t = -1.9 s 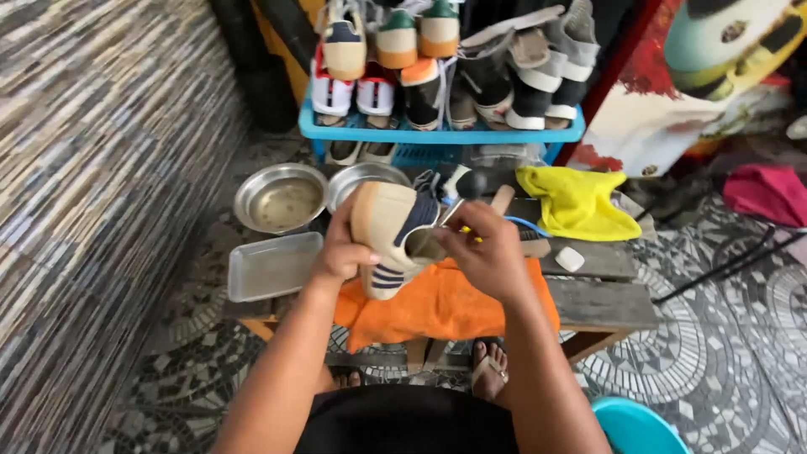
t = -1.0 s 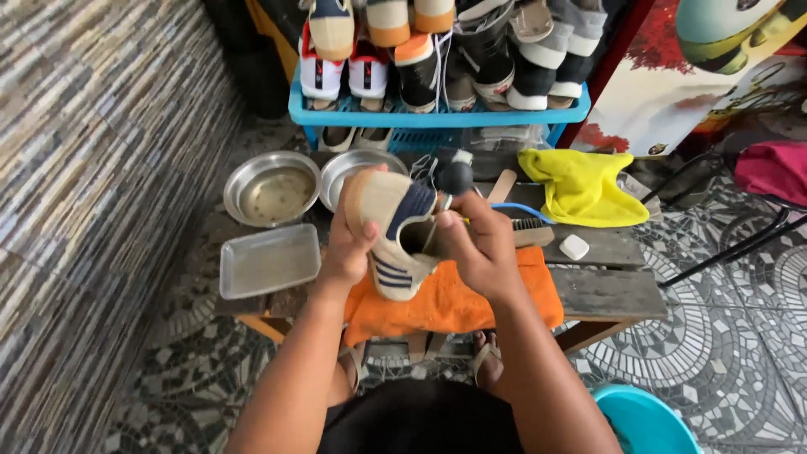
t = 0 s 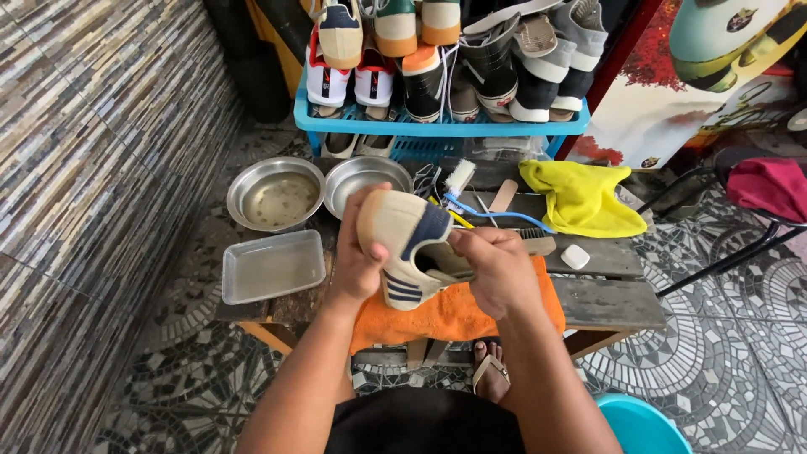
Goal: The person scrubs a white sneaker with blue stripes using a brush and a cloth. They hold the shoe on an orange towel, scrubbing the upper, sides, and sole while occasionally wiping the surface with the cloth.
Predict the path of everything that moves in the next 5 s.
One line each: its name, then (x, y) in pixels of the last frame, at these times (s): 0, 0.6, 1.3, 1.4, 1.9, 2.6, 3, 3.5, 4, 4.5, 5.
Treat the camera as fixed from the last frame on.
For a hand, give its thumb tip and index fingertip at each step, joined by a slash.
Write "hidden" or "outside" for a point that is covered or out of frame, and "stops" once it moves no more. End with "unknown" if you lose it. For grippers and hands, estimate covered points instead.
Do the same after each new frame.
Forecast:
white sneaker with blue stripes: (405, 250) (379, 245) (420, 264) (424, 270) (432, 276) (427, 277) stops
metal spring shoe tree: (449, 240) (382, 197) (395, 230) (396, 240) hidden hidden (388, 251) stops
left hand: (383, 259)/(388, 182) (305, 204)/(337, 169) (355, 236)/(373, 215) (361, 248)/(378, 226) (427, 293)/(425, 243) (422, 260)/(411, 255) (359, 231)/(369, 222) (363, 244)/(370, 242) (365, 246)/(377, 245) (365, 246)/(374, 242) (364, 227)/(369, 228)
right hand: (452, 234)/(464, 261) (422, 256)/(428, 227) (474, 325)/(467, 237) (474, 326)/(467, 245) (462, 321)/(456, 247) (452, 313)/(456, 250) (445, 309)/(460, 244) (453, 286)/(468, 239) (453, 281)/(467, 240) (458, 282)/(467, 239) (458, 257)/(466, 227)

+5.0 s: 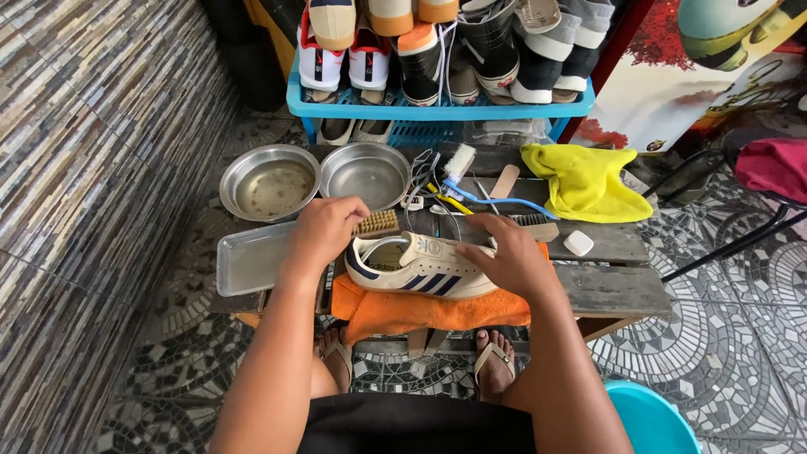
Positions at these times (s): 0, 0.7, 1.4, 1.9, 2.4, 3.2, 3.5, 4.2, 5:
white sneaker with blue stripes: (425, 266) (426, 261) (426, 261) (426, 261) (432, 266) (398, 274) (399, 263) (400, 282) (400, 268)
wooden brush with tan bristles: (373, 223) (397, 231) (335, 316) (390, 259) (501, 221) (482, 225) (484, 231) (455, 239) (322, 343)
metal spring shoe tree: (386, 241) (386, 241) (386, 241) (386, 241) (394, 241) (375, 227) (369, 222) hidden hidden
left hand: (362, 217)/(367, 218) (395, 177)/(386, 171) (328, 165)/(335, 170) (322, 163)/(328, 175) (396, 241)/(394, 251) (362, 236)/(367, 219) (355, 217)/(363, 214) (396, 249)/(379, 243) (385, 240)/(383, 248)
right hand: (458, 247)/(466, 216) (396, 257)/(409, 212) (355, 347)/(349, 287) (401, 283)/(417, 249) (511, 218)/(504, 204) (486, 222)/(476, 198) (480, 226)/(477, 202) (454, 230)/(460, 213) (356, 347)/(328, 361)

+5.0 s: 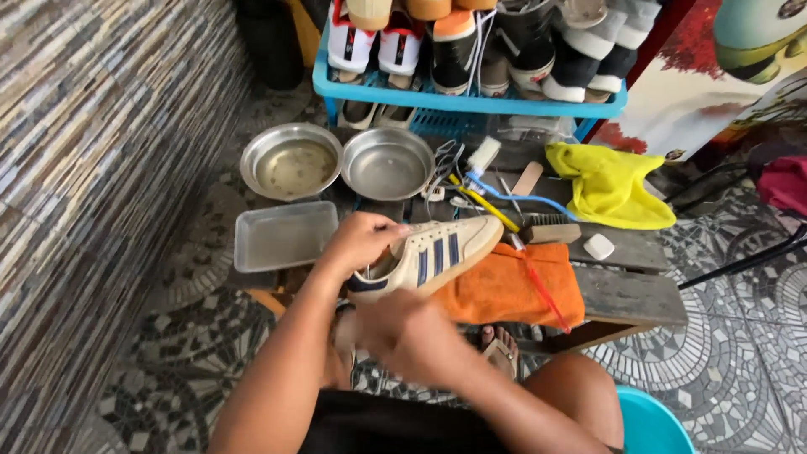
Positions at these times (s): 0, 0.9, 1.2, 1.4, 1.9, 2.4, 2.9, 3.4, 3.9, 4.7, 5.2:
wooden brush with tan bristles: (357, 328) (495, 199) (386, 319) (487, 202) (432, 251) (415, 261) (426, 262) (508, 207) (457, 239) (409, 311) (412, 242)
right hand: (377, 333)/(349, 345) (488, 211)/(496, 185) (431, 322)/(376, 305) (484, 215)/(485, 188) (461, 255)/(436, 241) (417, 320)/(399, 297) (412, 268)/(386, 251) (513, 211)/(500, 187) (461, 241)/(450, 236) (404, 319)/(395, 294) (415, 249)/(410, 241)

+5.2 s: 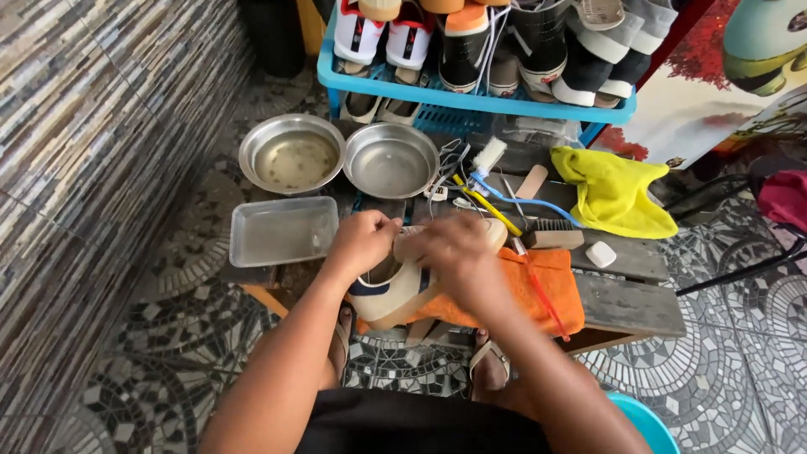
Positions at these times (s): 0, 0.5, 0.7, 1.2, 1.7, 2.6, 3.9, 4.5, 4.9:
wooden brush with tan bristles: (414, 245) (414, 244) (412, 267) (393, 267) (492, 224) (413, 320) (413, 320) (460, 233) (488, 212)
right hand: (417, 252)/(412, 243) (419, 250)/(414, 253) (417, 259)/(406, 256) (397, 278)/(385, 271) (473, 228)/(475, 212) (421, 323)/(395, 331) (409, 323)/(400, 310) (456, 231)/(451, 227) (486, 213)/(487, 196)

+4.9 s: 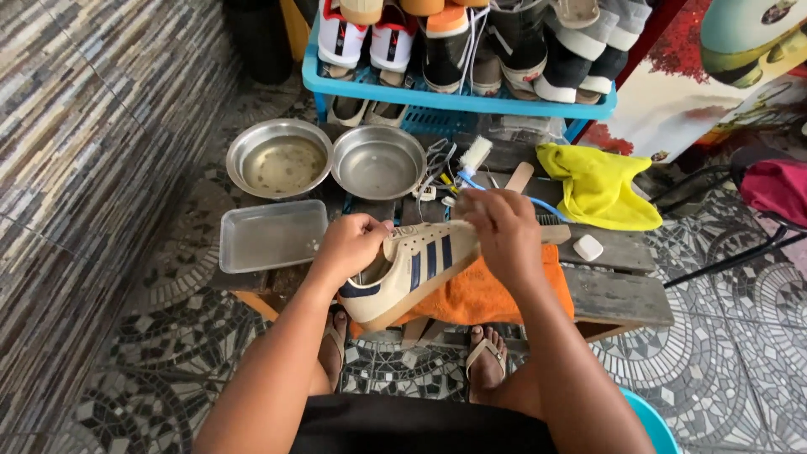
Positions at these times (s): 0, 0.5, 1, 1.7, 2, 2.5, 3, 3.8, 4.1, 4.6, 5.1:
wooden brush with tan bristles: (474, 209) (361, 310) (329, 364) (405, 244) (357, 321) (330, 363) (348, 354) (398, 298) (506, 207) (464, 235) (490, 223)
right hand: (472, 210)/(472, 194) (355, 304)/(375, 332) (332, 359)/(330, 356) (414, 239)/(392, 249) (368, 317)/(362, 336) (346, 359)/(335, 366) (335, 363)/(326, 359) (396, 300)/(388, 289) (497, 201)/(501, 190) (453, 251)/(451, 231) (475, 231)/(472, 208)

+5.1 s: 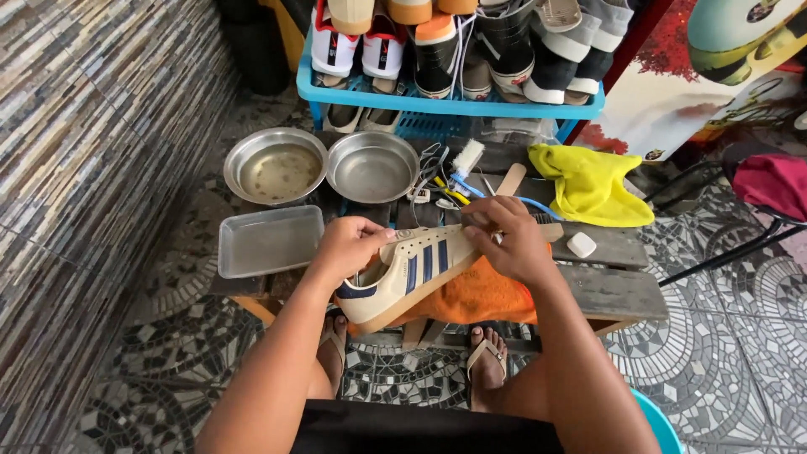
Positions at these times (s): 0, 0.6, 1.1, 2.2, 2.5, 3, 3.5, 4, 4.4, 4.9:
wooden brush with tan bristles: (482, 222) (466, 218) (392, 282) (379, 315) (426, 273) (433, 255) (478, 234) (477, 228) (447, 231) (473, 228)
left hand: (391, 233)/(385, 234) (387, 237)/(384, 238) (382, 234)/(383, 237) (385, 236)/(384, 239) (384, 235)/(384, 237) (378, 257)/(367, 238) (377, 264)/(398, 280) (398, 243)/(419, 229) (395, 224)/(410, 222) (387, 219)/(403, 219)
right hand: (468, 230)/(464, 209) (446, 222)/(451, 210) (379, 302)/(383, 294) (383, 308)/(386, 291) (416, 271)/(420, 263) (423, 264)/(432, 238) (475, 222)/(480, 202) (483, 220)/(483, 199) (449, 239)/(448, 211) (482, 244)/(464, 225)

